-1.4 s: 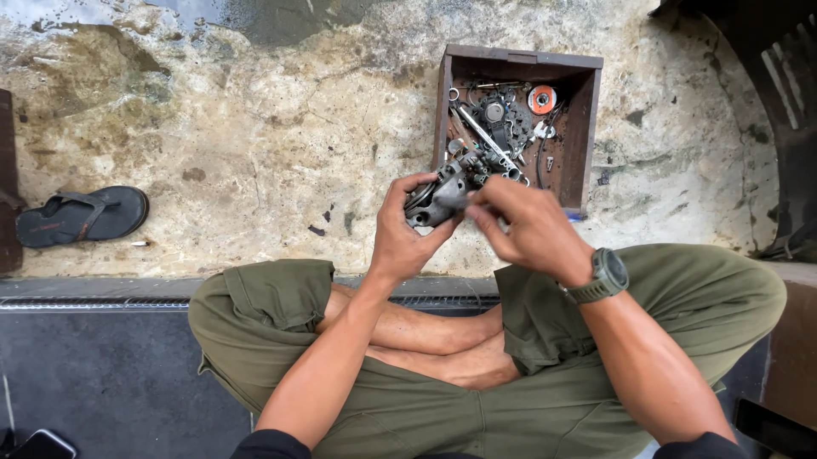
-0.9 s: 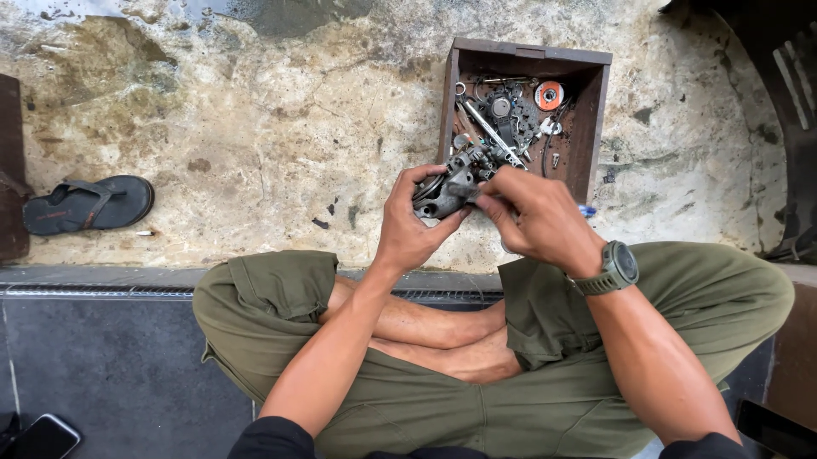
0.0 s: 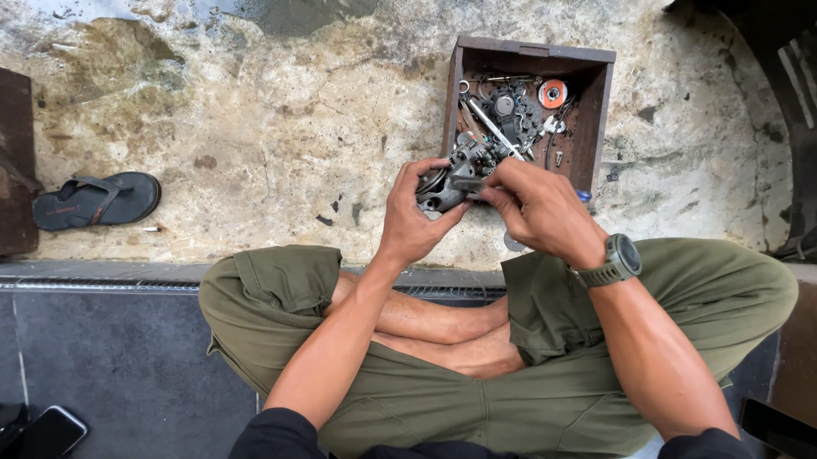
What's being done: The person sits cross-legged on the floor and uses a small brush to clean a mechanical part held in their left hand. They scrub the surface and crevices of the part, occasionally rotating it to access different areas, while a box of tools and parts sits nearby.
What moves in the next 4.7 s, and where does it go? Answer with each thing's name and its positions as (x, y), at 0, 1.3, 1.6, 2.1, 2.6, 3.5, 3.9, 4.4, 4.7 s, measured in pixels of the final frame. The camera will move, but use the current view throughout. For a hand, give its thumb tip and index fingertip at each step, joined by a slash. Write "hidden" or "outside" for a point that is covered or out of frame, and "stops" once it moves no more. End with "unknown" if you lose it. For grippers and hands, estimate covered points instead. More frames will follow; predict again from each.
grey metal mechanical part with spring: (446, 185) (449, 187) (450, 188) (455, 194) (465, 214) (457, 244) stops
small brush with blue handle: (475, 185) (483, 187) (482, 185) (484, 197) (502, 214) (486, 249) (494, 240) (492, 245) (487, 242)
left hand: (469, 204)/(443, 161) (471, 206)/(447, 164) (470, 209)/(449, 166) (477, 215)/(454, 171) (492, 240)/(459, 188) (478, 265)/(445, 225) stops
right hand: (486, 192)/(492, 192) (491, 188)/(500, 197) (495, 186)/(505, 199) (493, 195)/(500, 207) (510, 212)/(514, 221) (497, 249)/(495, 259) (506, 239)/(503, 247) (493, 252)/(494, 255) (500, 245)/(493, 253)

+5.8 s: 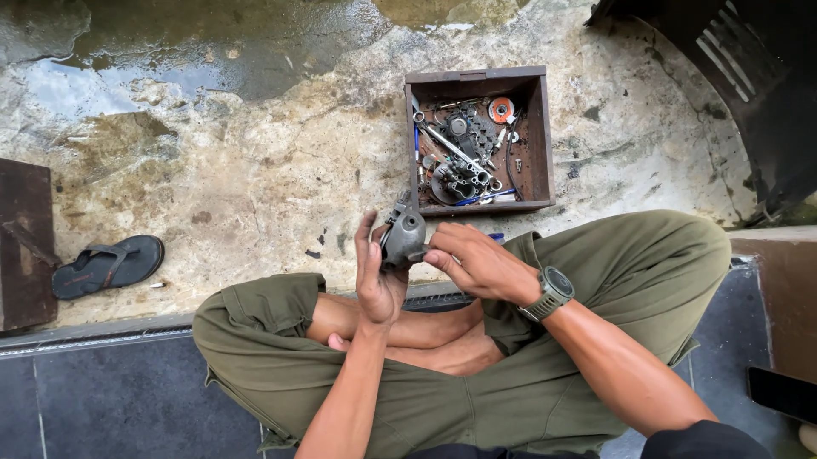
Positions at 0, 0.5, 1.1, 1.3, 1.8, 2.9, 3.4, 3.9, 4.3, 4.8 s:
grey metal mechanical part with spring: (403, 237) (406, 235) (414, 234) (415, 233) (420, 238) (416, 239) (435, 251) (430, 251) stops
small brush with blue handle: (429, 246) (431, 244) (446, 230) (445, 228) (445, 222) (467, 199) (466, 211) (462, 209) stops
left hand: (372, 248)/(372, 220) (380, 245)/(387, 218) (425, 251)/(388, 221) (426, 250)/(388, 219) (417, 237)/(401, 212) (434, 249)/(408, 207) (448, 266)/(435, 224) stops
right hand: (423, 255)/(436, 262) (425, 250)/(443, 261) (430, 242)/(442, 213) (429, 240)/(436, 208) (433, 231)/(431, 205) (457, 222)/(460, 207) (442, 218)/(454, 229) stops

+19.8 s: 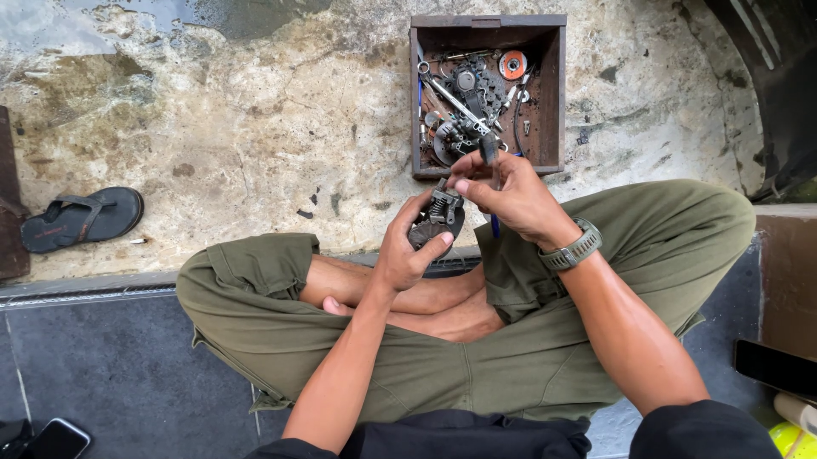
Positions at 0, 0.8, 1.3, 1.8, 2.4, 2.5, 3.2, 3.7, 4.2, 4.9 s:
grey metal mechanical part with spring: (437, 218) (436, 218) (435, 217) (436, 218) (436, 218) (436, 219) (435, 217) (438, 220) (443, 226) (443, 240)
small brush with blue handle: (489, 153) (484, 152) (495, 149) (495, 150) (494, 151) (497, 151) (494, 151) (489, 149) (467, 172) (460, 197)
left hand: (451, 235)/(441, 188) (451, 235)/(441, 188) (450, 235)/(440, 187) (449, 237)/(439, 189) (451, 237)/(440, 188) (451, 237)/(441, 188) (449, 237)/(438, 189) (451, 236)/(442, 189) (457, 243)/(448, 193) (453, 246)/(459, 221)
right hand: (455, 185)/(456, 170) (454, 184)/(456, 170) (456, 182)/(456, 167) (460, 178)/(459, 166) (458, 180)/(458, 170) (458, 179)/(456, 168) (459, 177)/(456, 166) (466, 164)/(459, 174) (447, 182)/(464, 198) (450, 194)/(463, 208)

